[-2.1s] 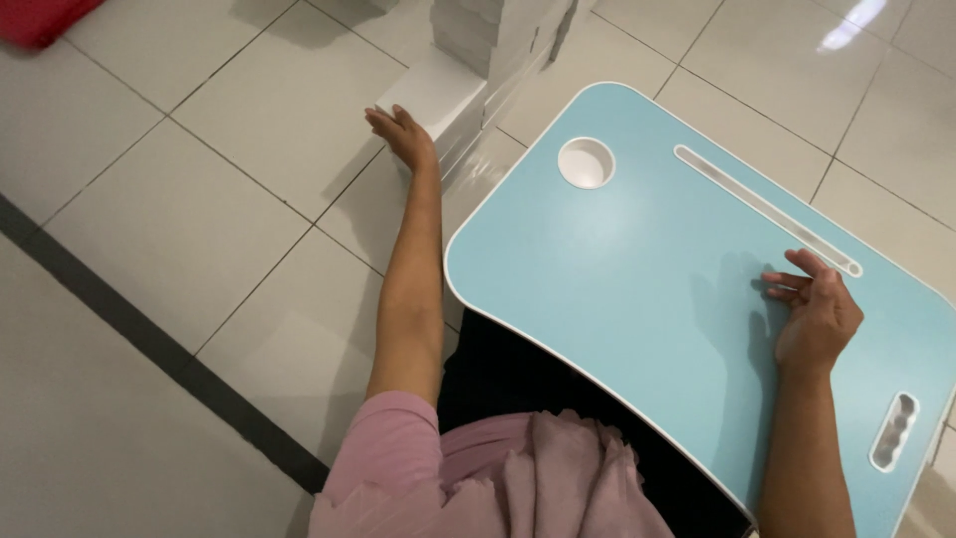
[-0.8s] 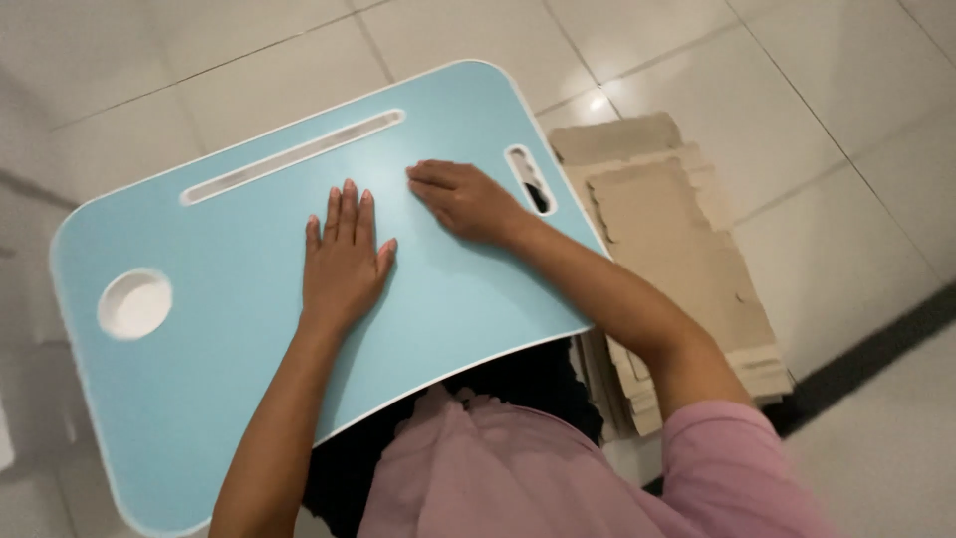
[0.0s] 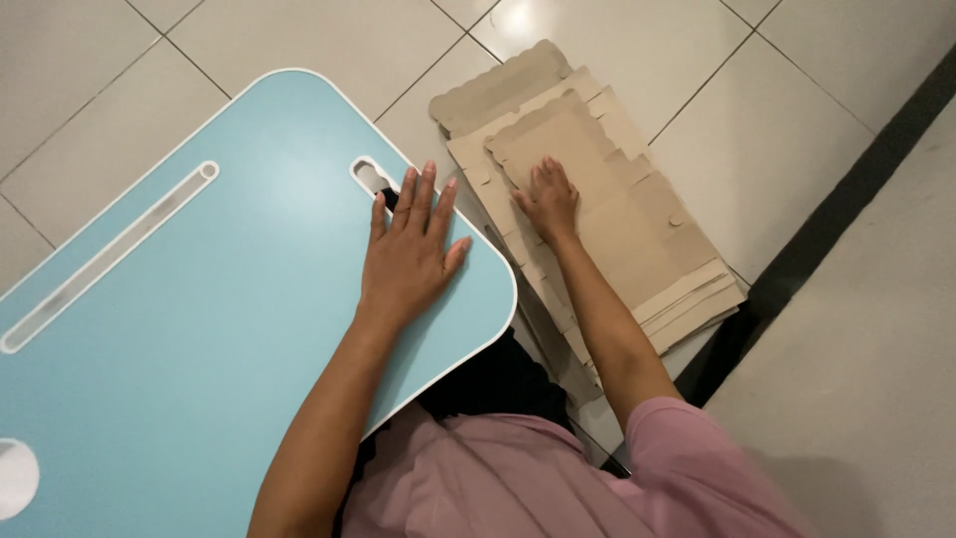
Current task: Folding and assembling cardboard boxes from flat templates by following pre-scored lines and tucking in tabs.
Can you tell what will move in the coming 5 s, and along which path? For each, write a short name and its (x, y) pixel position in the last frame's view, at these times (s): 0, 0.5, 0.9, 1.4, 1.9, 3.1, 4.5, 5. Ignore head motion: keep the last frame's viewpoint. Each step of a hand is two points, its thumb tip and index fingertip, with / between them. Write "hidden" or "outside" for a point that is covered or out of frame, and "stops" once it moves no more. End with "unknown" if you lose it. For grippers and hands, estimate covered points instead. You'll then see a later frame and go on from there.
brown and white cardboard box template: (597, 217) (594, 197) (347, 283) (168, 375) (189, 354) (186, 357) (202, 350) (109, 421)
left hand: (468, 238)/(452, 183) (459, 236)/(445, 182) (344, 296)/(338, 247) (55, 398)/outside (318, 479)/(248, 418) (245, 491)/(223, 463) (268, 475)/(224, 443) (149, 491)/(94, 457)
right hand: (510, 193)/(532, 168) (593, 146)/(590, 157) (305, 273)/(318, 274) (208, 370)/(182, 329) (303, 406)/(254, 338) (395, 354)/(367, 343) (390, 405)/(337, 340) (329, 315)/(310, 293)

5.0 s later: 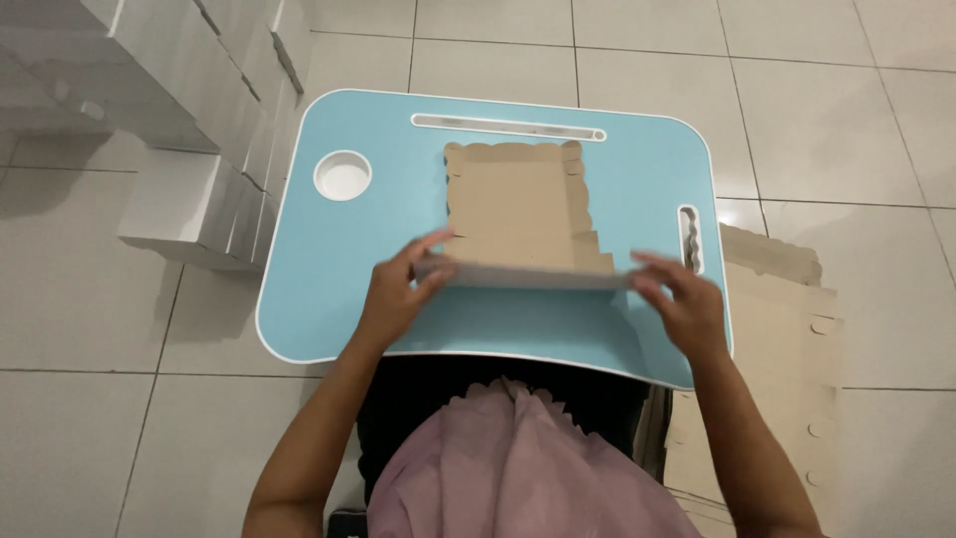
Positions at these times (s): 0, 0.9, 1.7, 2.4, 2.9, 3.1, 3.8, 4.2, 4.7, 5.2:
brown and white cardboard box template: (518, 221) (524, 210) (500, 184) (509, 196) (514, 197) (516, 198) (515, 195) (507, 196) stops
left hand: (453, 277)/(449, 230) (517, 259)/(514, 214) (493, 232)/(478, 184) (503, 203)/(494, 163) (495, 175)/(490, 141) (495, 178)/(496, 145) (493, 173)/(494, 141) (523, 191)/(528, 158) (492, 181)/(494, 148) (462, 181)/(463, 146)
right hand: (630, 286)/(632, 263) (539, 244)/(526, 218) (500, 182)/(502, 151) (508, 166)/(509, 141) (504, 165)/(514, 139) (511, 173)/(521, 143) (501, 169)/(512, 138) (533, 174)/(550, 143) (507, 178)/(519, 147) (521, 201)/(537, 163)

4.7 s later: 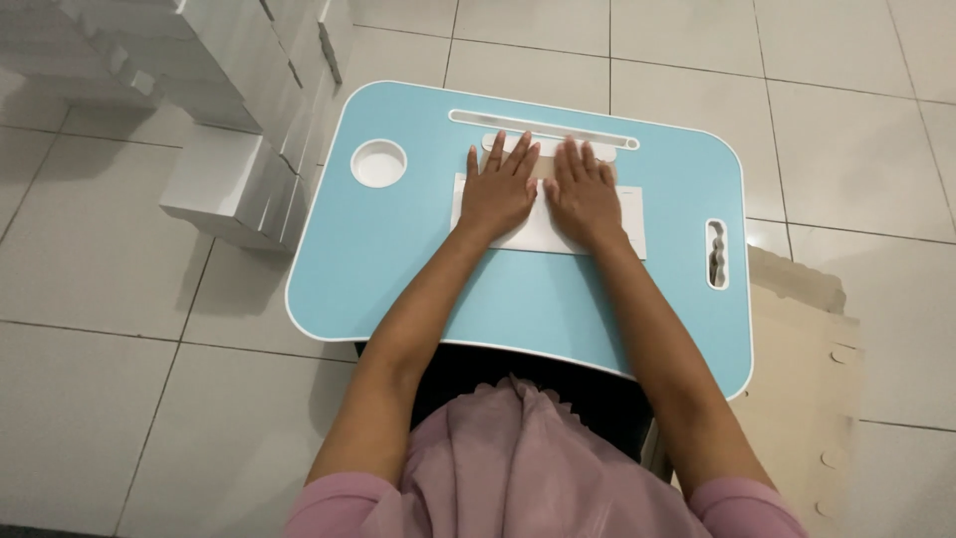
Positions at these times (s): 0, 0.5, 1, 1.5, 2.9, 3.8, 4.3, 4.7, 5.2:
brown and white cardboard box template: (548, 199) (543, 195) (549, 197) (551, 197) (557, 202) (555, 200) (566, 214) (566, 217) (557, 214)
left hand: (533, 180)/(536, 149) (503, 178)/(506, 145) (503, 179)/(507, 146) (498, 179)/(502, 148) (544, 282)/(545, 237) (465, 272)/(487, 229) (474, 290)/(485, 305) (515, 306)/(553, 292) (566, 362)/(576, 299)
right hand: (547, 179)/(560, 149) (559, 202)/(578, 166) (590, 199)/(609, 164) (605, 172)/(627, 144) (550, 292)/(545, 253) (631, 284)/(622, 248) (642, 323)/(641, 314) (593, 338)/(598, 294) (672, 281)/(667, 261)

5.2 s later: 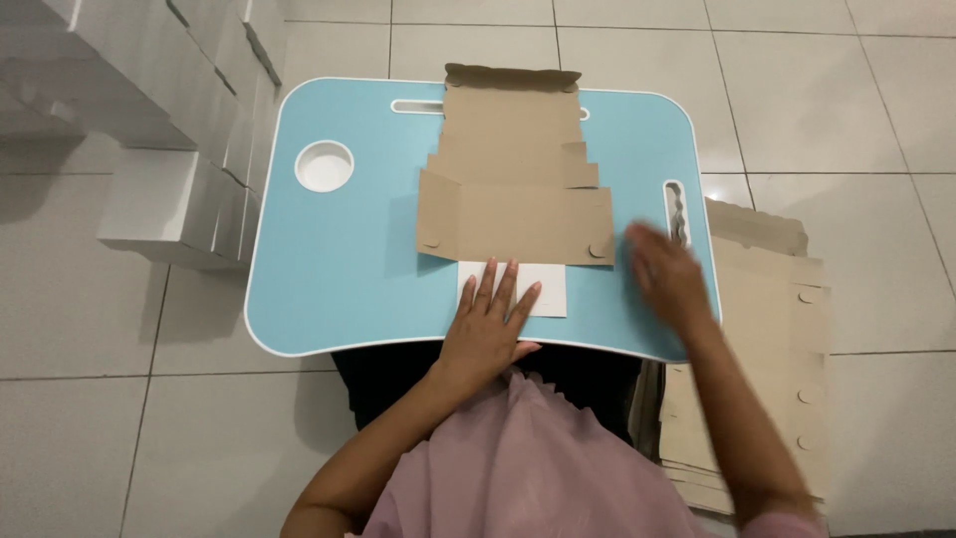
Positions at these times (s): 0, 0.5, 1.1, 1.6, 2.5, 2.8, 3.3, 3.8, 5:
brown and white cardboard box template: (512, 197) (509, 193) (496, 194) (495, 184) (497, 180) (499, 181) (501, 182) (501, 222) (502, 222)
left hand: (537, 345)/(539, 282) (528, 343)/(536, 282) (449, 273)/(456, 232) (472, 224)/(462, 185) (423, 194)/(414, 155) (485, 181)/(472, 146) (488, 182)/(474, 146) (488, 231)/(470, 189) (396, 163)/(396, 121)
right hand: (634, 253)/(627, 233) (589, 187)/(584, 155) (495, 218)/(519, 173) (493, 209)/(510, 165) (508, 179)/(522, 147) (516, 175)/(520, 146) (525, 183)/(520, 171) (529, 136)/(531, 84) (504, 127)/(535, 93)

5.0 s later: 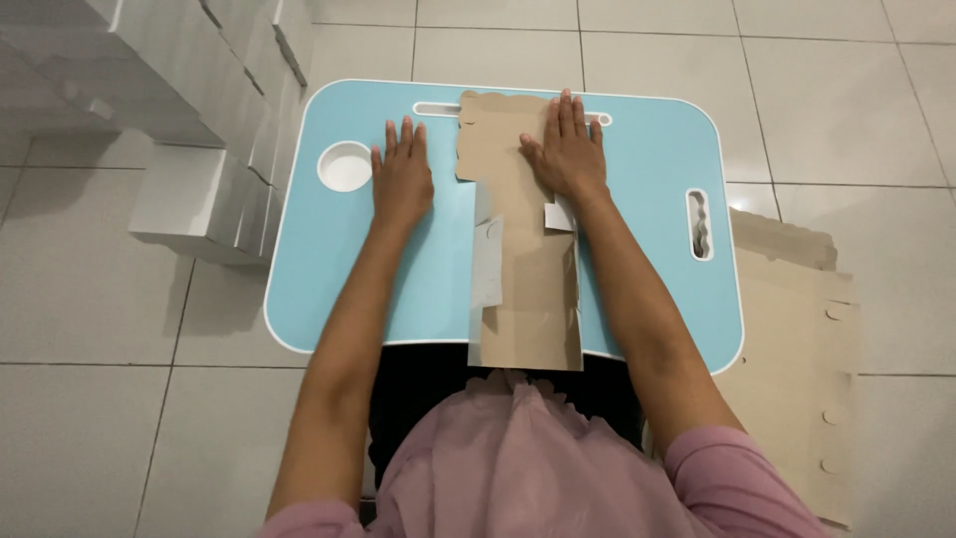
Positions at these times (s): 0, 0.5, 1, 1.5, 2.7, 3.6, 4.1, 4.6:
brown and white cardboard box template: (521, 229) (529, 225) (536, 230) (535, 223) (537, 215) (534, 210) (516, 207) (517, 207)
left hand: (416, 169)/(417, 127) (499, 122)/(492, 86) (477, 178)/(471, 138) (524, 271)/(510, 225) (521, 333)/(509, 309) (549, 302)/(543, 271) (552, 300)/(551, 282) (551, 297)/(546, 276)
right hand: (525, 133)/(557, 99) (530, 129)/(564, 95) (625, 198)/(619, 160) (544, 278)/(567, 232) (570, 334)/(571, 314) (590, 267)/(605, 291) (577, 289)/(578, 269) (576, 285)/(591, 248)

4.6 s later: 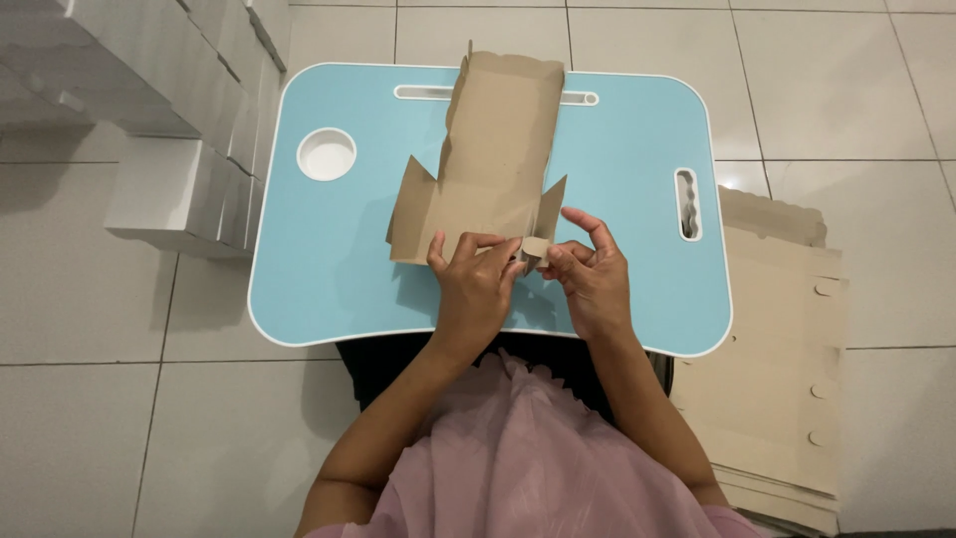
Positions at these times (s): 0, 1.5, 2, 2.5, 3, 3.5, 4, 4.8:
brown and white cardboard box template: (490, 172) (523, 176) (524, 177) (524, 178) (510, 166) (497, 152) (507, 134) (508, 122)
left hand: (525, 262)/(520, 241) (479, 261)/(473, 224) (499, 266)/(487, 232) (507, 258)/(472, 217) (458, 232)/(451, 177) (572, 113)/(551, 117) (537, 117)/(553, 111) (559, 136)/(563, 124)
right hand: (551, 250)/(568, 212) (516, 278)/(526, 255) (523, 278)/(524, 259) (522, 274)/(516, 255) (509, 245)/(515, 248) (556, 167)/(562, 186) (585, 130)/(584, 152) (592, 130)/(587, 147)

